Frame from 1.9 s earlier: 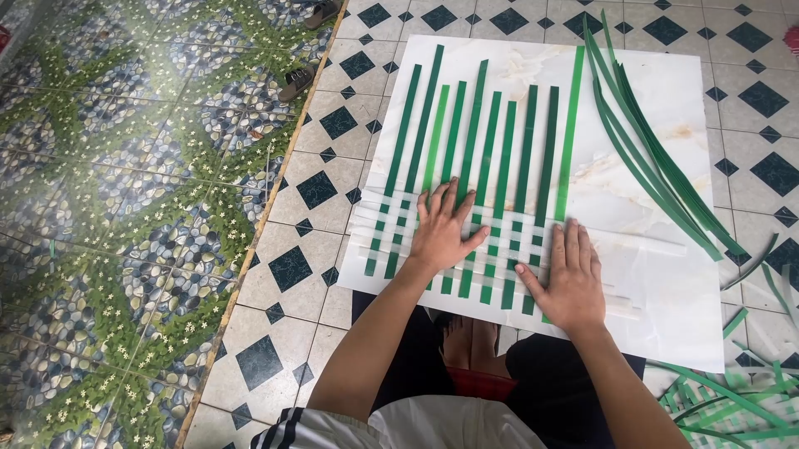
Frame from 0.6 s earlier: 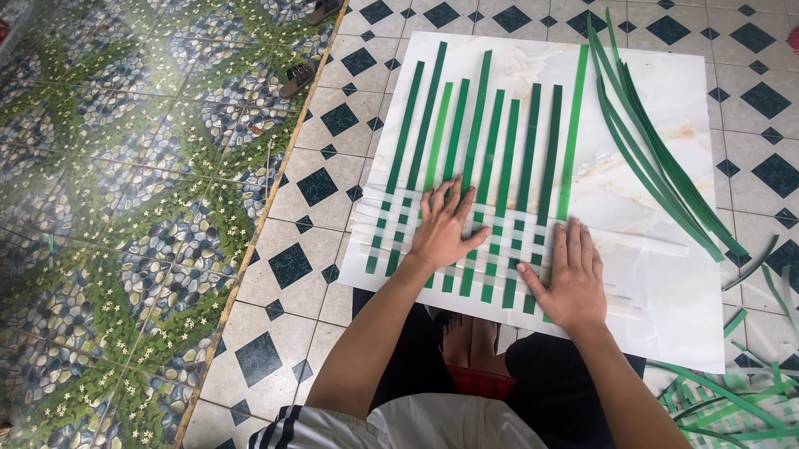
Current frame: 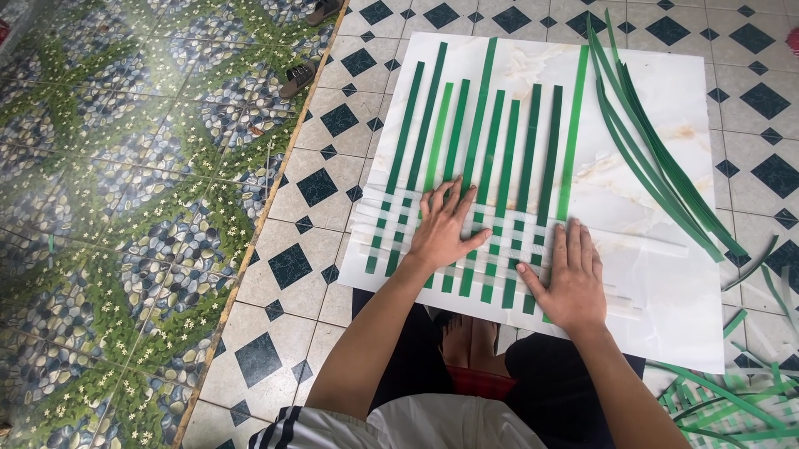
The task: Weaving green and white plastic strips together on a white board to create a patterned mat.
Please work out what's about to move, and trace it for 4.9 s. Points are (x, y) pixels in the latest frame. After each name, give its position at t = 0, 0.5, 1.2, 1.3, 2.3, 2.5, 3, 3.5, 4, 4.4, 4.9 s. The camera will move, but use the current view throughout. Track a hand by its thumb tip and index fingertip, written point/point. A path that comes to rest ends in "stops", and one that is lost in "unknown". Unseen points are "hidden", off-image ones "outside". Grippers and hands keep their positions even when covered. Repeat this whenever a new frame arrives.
left hand: (490, 234)/(474, 188) (489, 234)/(474, 186) (491, 239)/(467, 175) (492, 243)/(474, 178) (495, 232)/(461, 175) (495, 234)/(459, 175) (494, 233)/(455, 177) (493, 233)/(455, 177) (479, 214)/(455, 172) (426, 187)/(425, 168) (326, 207)/(335, 197)

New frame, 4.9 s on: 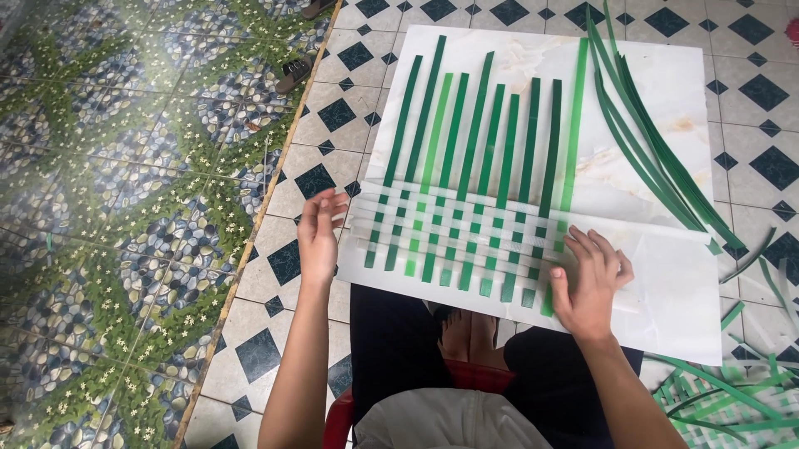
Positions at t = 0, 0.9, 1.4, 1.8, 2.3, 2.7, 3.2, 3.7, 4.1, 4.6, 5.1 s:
left hand: (323, 203)/(333, 192) (354, 176)/(355, 185) (360, 178)/(362, 189) (377, 185)/(362, 190) (379, 208)/(383, 200) (377, 207)/(391, 203) (380, 209)/(394, 203) (380, 208)/(394, 203) (371, 204)/(384, 201) (447, 233)/(423, 186) (448, 235)/(427, 189)
right hand: (553, 265)/(564, 240) (606, 218)/(583, 238) (610, 216)/(583, 240) (609, 220)/(582, 241) (598, 221)/(579, 242) (602, 222)/(582, 244) (602, 220)/(580, 242) (600, 222)/(580, 244) (606, 220)/(586, 236) (492, 257)/(524, 218) (482, 258)/(515, 216)

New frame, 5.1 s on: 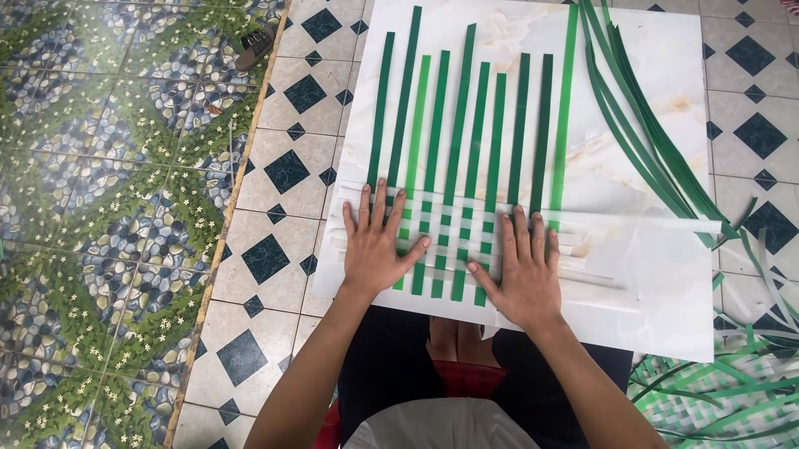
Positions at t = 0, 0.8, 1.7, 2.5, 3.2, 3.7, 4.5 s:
bunch of green plastic strips: (630, 127) (630, 127) outside outside outside outside outside
left hand: (430, 242)/(405, 191) (431, 241)/(410, 198) (431, 239)/(413, 193) (541, 313)/(533, 255) (671, 365)/(683, 342) (676, 343)/(691, 318) (676, 351)/(686, 320)
right hand: (468, 266)/(503, 217) (591, 168)/(637, 134) outside outside outside outside outside/(776, 428)

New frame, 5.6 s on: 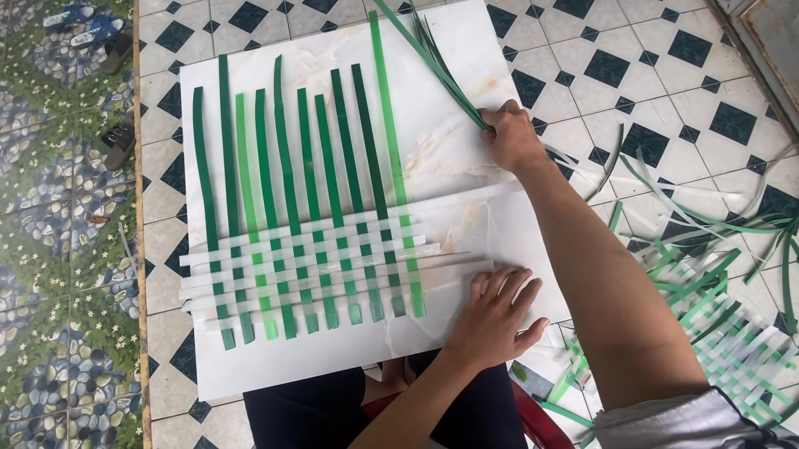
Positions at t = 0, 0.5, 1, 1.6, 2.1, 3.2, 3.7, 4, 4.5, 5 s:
bunch of green plastic strips: (454, 85) (461, 106) (482, 122) stops
bunch of white strips with one green strip: hidden hidden hidden hidden hidden hidden hidden (556, 276) (574, 265) hidden
left hand: (542, 318)/(541, 282) (549, 326)/(540, 282) (545, 334)/(548, 297) (534, 317)/(550, 289) (547, 279)/(551, 270) (548, 288)/(559, 279) (548, 293)/(556, 278) (553, 294)/(560, 280) (556, 287)/(564, 276) (553, 308)/(560, 280)
right hand: (490, 131)/(484, 111) (469, 156)/(490, 117) (691, 76)/(657, 83) (522, 366)/(517, 364) (500, 329)/(497, 330) (541, 343)/(546, 344) (545, 315)/(554, 316) (543, 297)/(557, 299) (548, 284)/(573, 296) (532, 338)/(529, 353)

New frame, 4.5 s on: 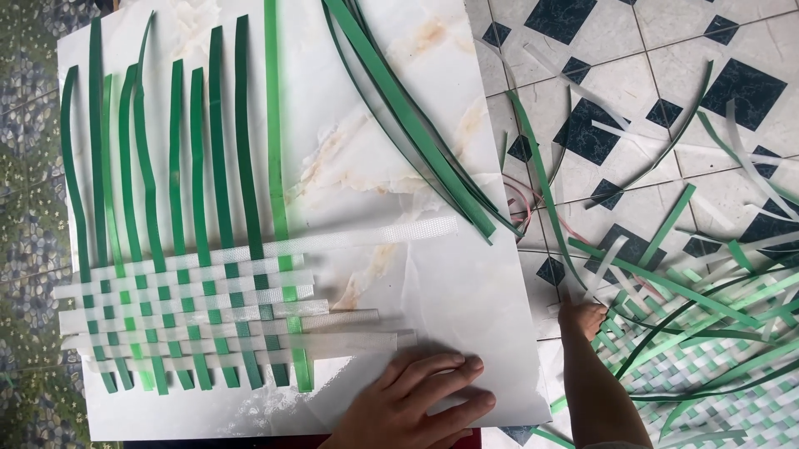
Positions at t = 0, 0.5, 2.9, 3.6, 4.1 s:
bunch of white strips with one green strip: (602, 272) hidden outside outside outside
left hand: (474, 413)/(489, 399) (469, 438)/(484, 401) outside outside outside
right hand: (562, 293)/(595, 311) (528, 361)/(523, 376) outside outside outside

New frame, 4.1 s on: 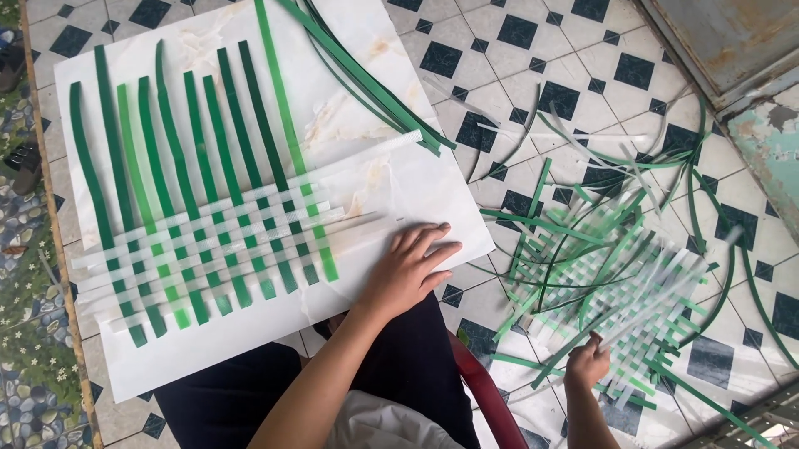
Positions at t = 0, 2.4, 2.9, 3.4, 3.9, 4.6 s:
bunch of white strips with one green strip: (637, 306) (561, 363) (671, 349) (711, 182) (598, 124) (403, 60)
left hand: (448, 271)/(456, 246) (459, 266)/(465, 243) (460, 274)/(467, 249) (458, 289)/(460, 257) (371, 301)/(423, 284) (374, 323)/(419, 311)
right hand: (597, 341)/(591, 333) (503, 366)/(499, 370) (598, 362)/(579, 358) (657, 209)/(637, 229) (519, 171)/(505, 210) (416, 161)/(428, 187)

